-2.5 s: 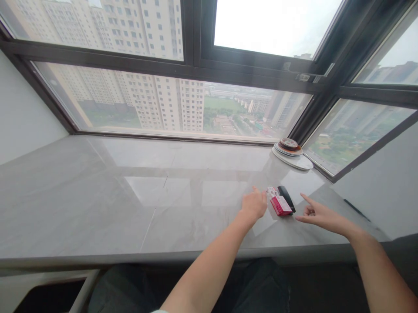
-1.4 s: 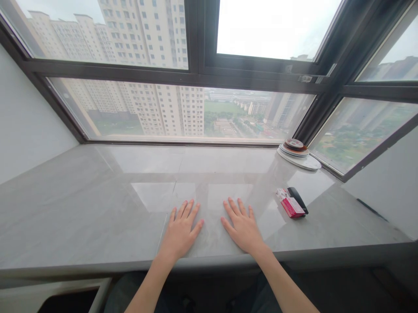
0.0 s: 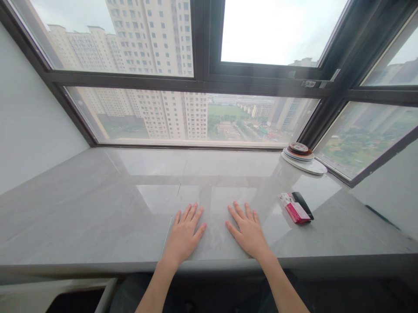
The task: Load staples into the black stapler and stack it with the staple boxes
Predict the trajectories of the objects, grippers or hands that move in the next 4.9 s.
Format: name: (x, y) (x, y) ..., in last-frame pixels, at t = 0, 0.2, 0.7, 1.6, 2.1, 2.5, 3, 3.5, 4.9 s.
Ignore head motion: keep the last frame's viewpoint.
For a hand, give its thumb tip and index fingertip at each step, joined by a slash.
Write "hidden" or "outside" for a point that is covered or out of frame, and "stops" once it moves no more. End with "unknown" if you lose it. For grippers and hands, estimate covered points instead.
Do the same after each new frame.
black stapler: (303, 204) (303, 204) (303, 204) (303, 204) (303, 204) (303, 204) (240, 213) (230, 217) (235, 218)
pink staple box: (299, 210) (299, 210) (299, 210) (299, 210) (299, 210) (299, 210) (231, 216) (197, 214) (155, 226)
small white patterned box: (285, 198) (285, 198) (285, 198) (285, 198) (285, 198) (285, 198) (230, 203) (195, 198) (195, 198)

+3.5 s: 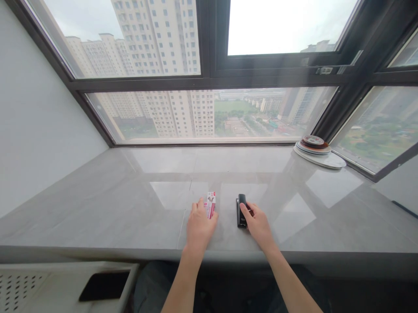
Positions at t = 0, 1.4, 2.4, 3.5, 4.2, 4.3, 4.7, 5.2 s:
black stapler: (242, 210) (246, 211) (241, 210) (240, 210) (240, 210) (240, 210) (240, 210) (227, 208)
pink staple box: (210, 207) (168, 216) stops
pink staple box: hidden (213, 203) (221, 232) (221, 229) (224, 230) (230, 230) stops
left hand: (212, 211)/(203, 198) (217, 208)/(207, 199) (218, 240)/(221, 220) (218, 236)/(219, 224) (218, 236)/(216, 225) (214, 230)/(213, 225) (222, 223)/(223, 226) (226, 222)/(225, 220)
right hand: (243, 205)/(240, 206) (249, 216)/(246, 206) (264, 199)/(255, 200) (220, 213)/(220, 214) (232, 228)/(231, 233) (243, 225)/(244, 232) (248, 223)/(252, 229) (227, 209)/(229, 206)

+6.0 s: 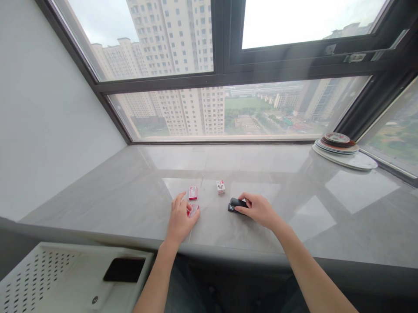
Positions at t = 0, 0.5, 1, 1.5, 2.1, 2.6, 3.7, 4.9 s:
black stapler: (238, 205) (249, 211) (218, 205) (191, 199) stops
pink staple box: (193, 193) (210, 188) (202, 198) (191, 195) (180, 193) stops
pink staple box: (192, 210) (219, 199) hidden hidden (183, 207) stops
small white patterned box: (221, 187) (221, 187) (209, 200) (184, 194) stops
left hand: (197, 210)/(193, 209) (221, 199)/(217, 184) (210, 213)/(213, 200) (184, 201)/(188, 192) (235, 217)/(234, 202) stops

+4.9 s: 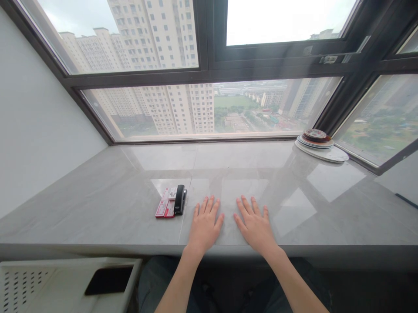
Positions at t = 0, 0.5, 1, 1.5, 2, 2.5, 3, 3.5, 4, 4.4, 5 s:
black stapler: (180, 200) (180, 200) (180, 200) (179, 202) (222, 196) (235, 189) stops
pink staple box: (169, 209) (169, 209) (169, 209) (169, 209) (169, 209) (169, 209) (173, 208) (210, 218) (234, 215) (232, 215) (236, 215)
right hand: (237, 216)/(237, 200) (237, 216)/(238, 200) (230, 210)/(232, 198) (176, 197)/(179, 182) (219, 195)/(216, 184) (255, 178)/(251, 173) (258, 207)/(252, 201) (232, 201)/(228, 205) (240, 211)/(245, 218) (241, 210)/(241, 212) (245, 214)/(244, 212)

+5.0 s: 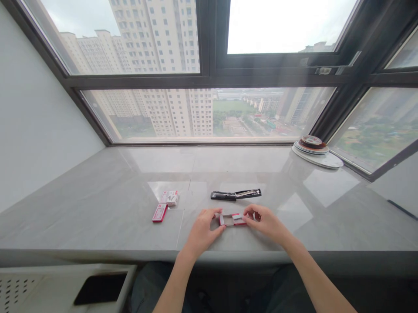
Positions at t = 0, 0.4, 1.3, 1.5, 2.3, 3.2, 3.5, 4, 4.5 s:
black stapler: (236, 195) (236, 195) (239, 208) (239, 208) (226, 210) (237, 211) (233, 211) stops
pink staple box: (159, 212) (159, 212) (159, 212) (159, 212) (159, 212) (159, 212) (159, 212) (162, 218) (223, 215)
pink staple box: (235, 220) (234, 223) (232, 226) (232, 226) (232, 226) (221, 219) (225, 215) (225, 221) (225, 221)
silver strip of staples: (238, 217) (232, 221) (222, 213) (223, 212) hidden hidden hidden hidden hidden
left hand: (224, 226)/(224, 211) (222, 218)/(224, 214) (223, 218)/(222, 211) (223, 218)/(222, 211) (223, 218)/(222, 210) (220, 230)/(223, 206) (227, 229)/(227, 203) (167, 221)/(160, 209) (223, 227)/(222, 209)
right hand: (244, 219)/(244, 217) (235, 228)/(235, 219) (227, 212)/(224, 209) (229, 213)/(229, 211) (233, 212)/(231, 209) (240, 212)/(238, 205) (236, 212)/(234, 204) (241, 211)/(238, 204) (236, 214)/(235, 207)

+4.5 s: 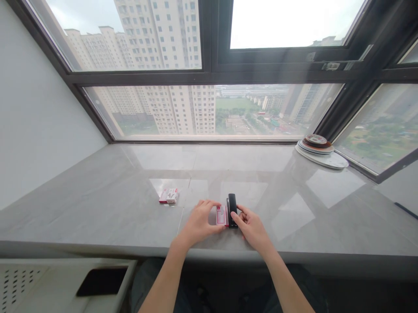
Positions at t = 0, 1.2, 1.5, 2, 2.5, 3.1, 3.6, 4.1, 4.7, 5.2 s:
black stapler: (232, 210) (231, 210) (233, 210) (233, 210) (234, 211) (231, 209) (299, 201) (317, 200) stops
pink staple box: (221, 215) (224, 220) (224, 220) (224, 220) (227, 225) hidden hidden hidden (306, 210) (306, 210)
pink staple box: (164, 197) (202, 217) (225, 216) (225, 215) (225, 215) (224, 214) (296, 209) (311, 205) stops
small white patterned box: (172, 197) (172, 197) (172, 197) (172, 197) (196, 195) (219, 198) (285, 192) (301, 190) (297, 192) (297, 192)
left hand: (221, 227)/(221, 208) (201, 228)/(200, 208) (227, 228)/(227, 205) (222, 230)/(220, 202) (196, 192)/(194, 196) (222, 202)/(220, 199) (287, 193)/(270, 183) (303, 193)/(295, 188) (218, 218)/(219, 203) (219, 217)/(218, 201)
right hand: (235, 213)/(235, 207) (233, 214)/(234, 207) (234, 213)/(234, 208) (237, 216)/(240, 206) (228, 230)/(231, 211) (228, 228)/(226, 215) (297, 220)/(293, 215) (323, 216)/(328, 202) (243, 214)/(246, 199) (237, 216)/(240, 200)

